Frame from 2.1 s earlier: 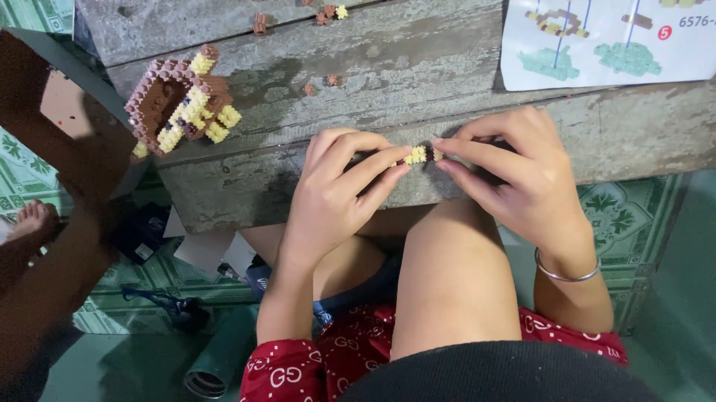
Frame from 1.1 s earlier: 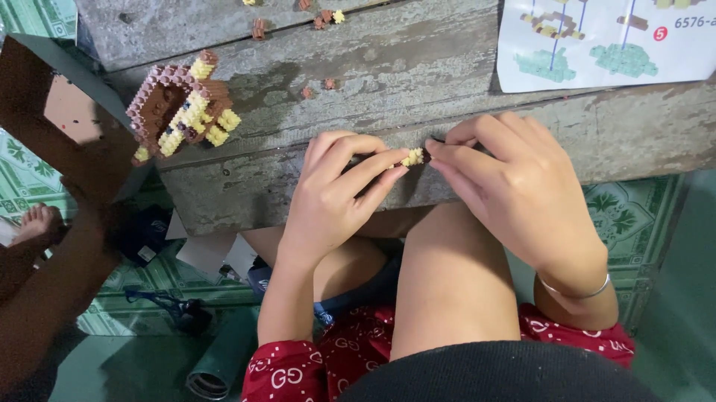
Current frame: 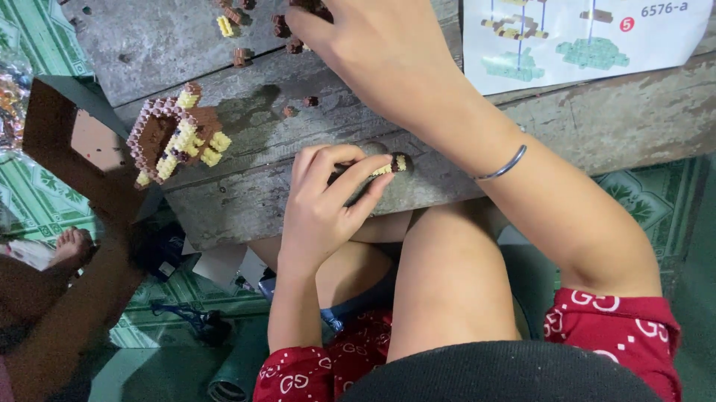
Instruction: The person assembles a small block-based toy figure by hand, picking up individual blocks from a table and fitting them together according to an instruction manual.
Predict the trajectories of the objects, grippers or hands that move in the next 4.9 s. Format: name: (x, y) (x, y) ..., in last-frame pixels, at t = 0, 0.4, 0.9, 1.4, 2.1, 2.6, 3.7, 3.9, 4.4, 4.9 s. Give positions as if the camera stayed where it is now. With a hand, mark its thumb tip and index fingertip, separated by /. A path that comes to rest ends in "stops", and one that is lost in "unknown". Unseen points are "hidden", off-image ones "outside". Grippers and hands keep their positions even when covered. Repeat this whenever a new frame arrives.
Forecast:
small brown block: hidden hidden (413, 149) (426, 163) (421, 169) (412, 158) stops
right hand: (319, 18)/(312, 21) (399, 120)/(391, 111) (429, 146)/(427, 144) (445, 164)/(433, 153) (428, 167)/(421, 157) (418, 152)/(416, 144) (425, 147)/(426, 149) (430, 145)/(435, 166) (428, 163)/(425, 146) (419, 155)/(418, 146)

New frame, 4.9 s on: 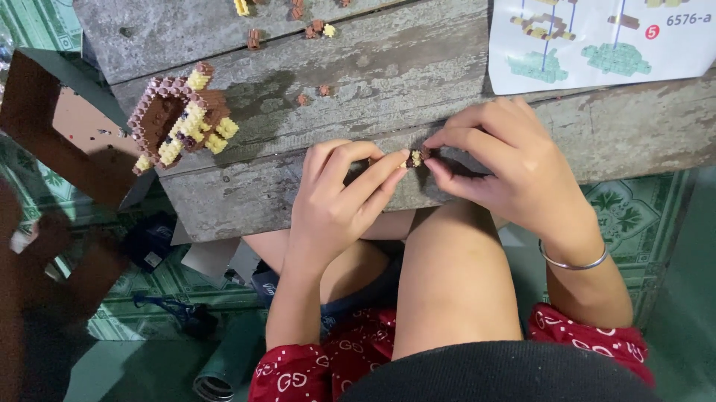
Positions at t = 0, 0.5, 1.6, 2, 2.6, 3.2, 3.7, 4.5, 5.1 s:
small yellow and brown block assembly: (409, 161) (409, 160) (393, 165) (393, 165) (398, 135) (397, 135) (395, 135) (393, 134) (399, 140)
small brown block: (425, 154) (425, 153) (424, 155) (419, 158) (412, 163) hidden hidden hidden (394, 169)
small brown block: hidden hidden hidden hidden (435, 146) (417, 159) (418, 159) (412, 167) (408, 173)
left hand: (397, 168)/(401, 154) (396, 167)/(401, 153) (384, 206)/(380, 141) (403, 174)/(405, 151) (403, 169)/(404, 156) (403, 167)/(403, 154) (402, 168)/(403, 154) (394, 166)/(398, 158) (382, 170)/(396, 160)

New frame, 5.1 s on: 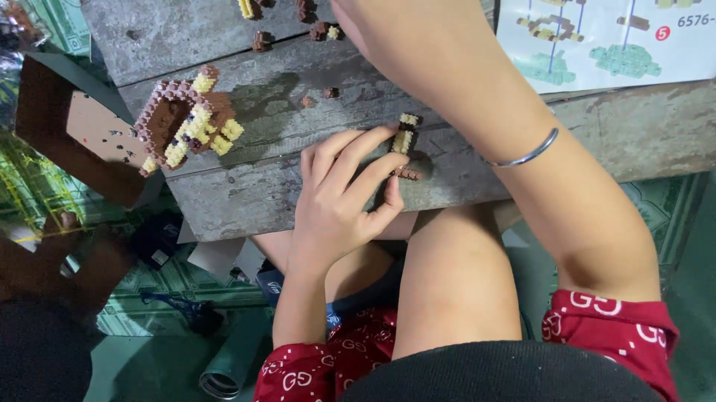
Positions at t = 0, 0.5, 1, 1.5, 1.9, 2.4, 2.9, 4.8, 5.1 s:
small yellow and brown block assembly: (404, 142) (399, 146) (401, 148) (399, 152) (400, 153) (401, 153) (402, 153) (388, 162) (400, 171)
small brown block: (413, 175) hidden hidden hidden hidden hidden hidden hidden (422, 198)
small brown block: hidden hidden (443, 130) (462, 141) (460, 145) (442, 158) (420, 152) hidden (402, 144)
left hand: (387, 173)/(401, 162) (399, 168)/(394, 137) (389, 158)/(398, 147) (391, 156)/(400, 143) (392, 157)/(401, 143) (394, 157)/(402, 142) (393, 159)/(400, 142) (383, 158)/(394, 143) (396, 162)/(390, 150)

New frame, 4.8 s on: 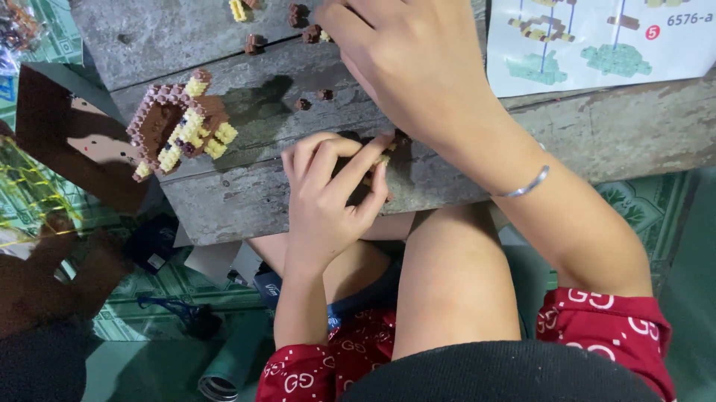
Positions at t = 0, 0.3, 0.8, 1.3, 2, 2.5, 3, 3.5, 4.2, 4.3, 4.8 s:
small yellow and brown block assembly: (383, 162) (395, 170) (395, 175) (396, 176) (396, 176) (396, 178) (397, 179) (408, 169) (414, 171) stops
small brown block: hidden (417, 197) (418, 197) (419, 196) (419, 197) (417, 198) (419, 197) (430, 179) (444, 156) (445, 156) hidden
small brown block: hidden (396, 144) hidden hidden hidden hidden hidden (381, 158) (382, 169) (382, 169) (388, 168)
small brown block: hidden (406, 126) (417, 139) (407, 141) (405, 142) (405, 144) (398, 140) (382, 144) (381, 156) (382, 156) (387, 154)
left hand: (377, 158)/(388, 143) (390, 161)/(384, 149) (392, 159)/(394, 140) (393, 159)/(395, 140) (393, 160)/(395, 142) (388, 160)/(394, 143) (389, 159)/(379, 151) (388, 162)/(366, 167) (408, 174)/(386, 130) (409, 175)/(386, 129) (407, 176)/(383, 143)
right hand: (357, 0)/(344, 24) (425, 121)/(408, 124) (419, 141)/(423, 142) (415, 138)/(418, 143) (419, 137)/(421, 149) (415, 139)/(418, 147) (417, 151)/(407, 135) (428, 175)/(435, 153) (435, 170)/(444, 142) (435, 172)/(443, 142) (407, 60)/(389, 43)

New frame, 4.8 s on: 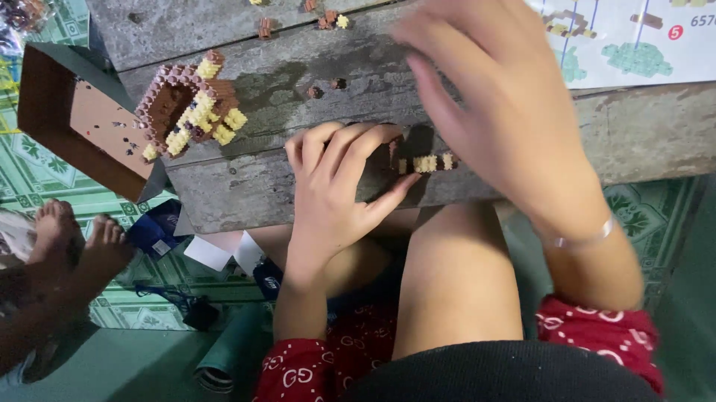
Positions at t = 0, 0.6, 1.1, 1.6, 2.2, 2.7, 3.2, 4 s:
small yellow and brown block assembly: (425, 164) (422, 165) (413, 164) (408, 165) (407, 166) (404, 168) (402, 164) (393, 156)
left hand: (413, 169)/(391, 135) (416, 174)/(383, 134) (417, 175)/(375, 124) (416, 174)/(376, 125) (416, 175)/(377, 126) (410, 170)/(378, 128) (412, 171)/(381, 127) (405, 174)/(381, 122)
right hand: (421, 49)/(403, 31) (376, 75)/(377, 72) (411, 142)/(413, 145) (407, 145)/(409, 147) (405, 145)/(407, 147) (398, 145)/(407, 149) (410, 151)/(405, 147) (405, 126)/(401, 124)

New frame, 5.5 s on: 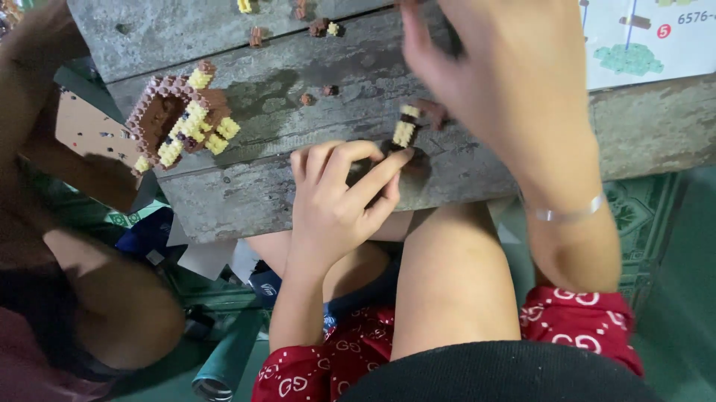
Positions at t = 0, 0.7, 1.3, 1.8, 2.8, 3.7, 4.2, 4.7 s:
small brown block: hidden (412, 161) (414, 163) (400, 162) (398, 157) stops
small brown block: (424, 106) (401, 98) (404, 100) (430, 101) (446, 109) (443, 107) stops
small brown block: (436, 109) (413, 98) (416, 100) (439, 109) hidden (448, 115) stops
small brown block: (437, 121) (419, 112) (422, 114) (436, 124) hidden (445, 130) stops
small brown block: hidden (453, 163) (448, 160) (443, 157) (408, 160) stops
left hand: (391, 165)/(404, 155) (396, 163)/(403, 146) (396, 163)/(404, 151) (400, 164)/(403, 146) (399, 169)/(380, 131) stops
right hand: (427, 20)/(427, 32) (450, 166)/(460, 150) (450, 162)/(452, 151) (456, 159)/(446, 156) (422, 150)/(410, 154) (422, 153)/(412, 153) (421, 153)/(409, 152) (418, 154)/(413, 157)

